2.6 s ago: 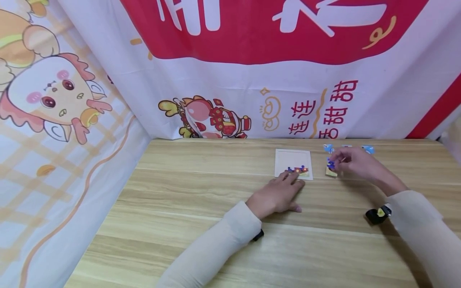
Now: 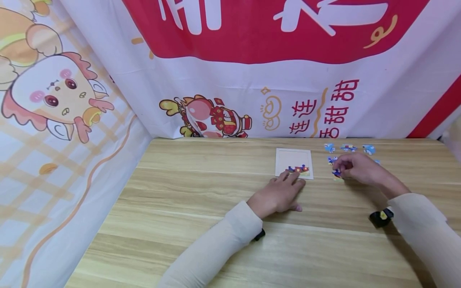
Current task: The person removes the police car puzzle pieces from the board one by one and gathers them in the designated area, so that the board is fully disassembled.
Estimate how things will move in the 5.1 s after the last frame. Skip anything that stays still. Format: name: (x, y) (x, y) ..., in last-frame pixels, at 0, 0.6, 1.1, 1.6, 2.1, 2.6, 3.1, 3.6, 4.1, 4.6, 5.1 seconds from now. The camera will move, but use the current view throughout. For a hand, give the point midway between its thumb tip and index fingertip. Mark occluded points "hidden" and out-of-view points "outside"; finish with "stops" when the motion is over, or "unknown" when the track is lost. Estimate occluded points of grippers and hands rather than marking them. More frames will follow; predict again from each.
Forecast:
right hand: (332, 172) (332, 172) (332, 172) (323, 166) (300, 162) (290, 163) (288, 164) stops

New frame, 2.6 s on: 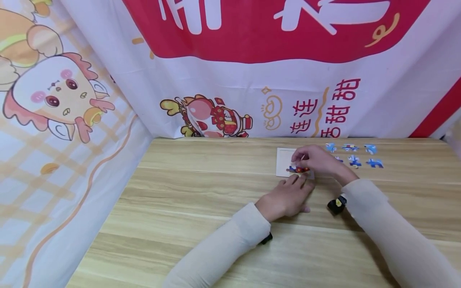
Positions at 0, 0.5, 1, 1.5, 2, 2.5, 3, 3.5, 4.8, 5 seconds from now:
blue and red edge puzzle piece: (294, 169) (294, 169) (294, 169) (293, 169) (294, 169) (292, 168) (293, 168) (296, 166) (349, 169) (355, 172)
right hand: (291, 162) (289, 164) (287, 164) (286, 164) (287, 164) (287, 166) (289, 166) (292, 161) (342, 165) (349, 168)

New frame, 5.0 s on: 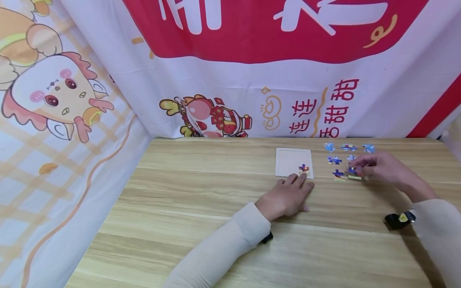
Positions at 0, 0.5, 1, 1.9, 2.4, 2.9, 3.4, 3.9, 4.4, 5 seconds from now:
right hand: (347, 168) (351, 172) (351, 172) (353, 174) (352, 174) (352, 174) (351, 173) (340, 167) (322, 163) (306, 161)

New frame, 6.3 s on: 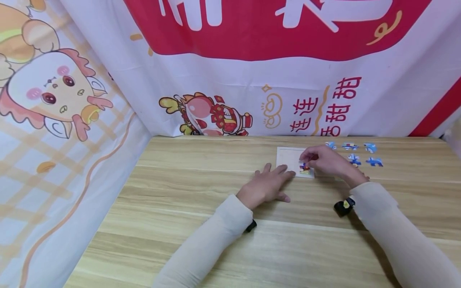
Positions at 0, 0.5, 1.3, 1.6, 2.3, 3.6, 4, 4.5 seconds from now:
blue, red and yellow corner puzzle piece: (305, 167) (305, 167) (303, 167) (303, 166) (305, 165) (364, 168) (375, 174) (381, 175)
right hand: (299, 162) (299, 164) (298, 165) (298, 165) (300, 163) (355, 166) (369, 171) (376, 172)

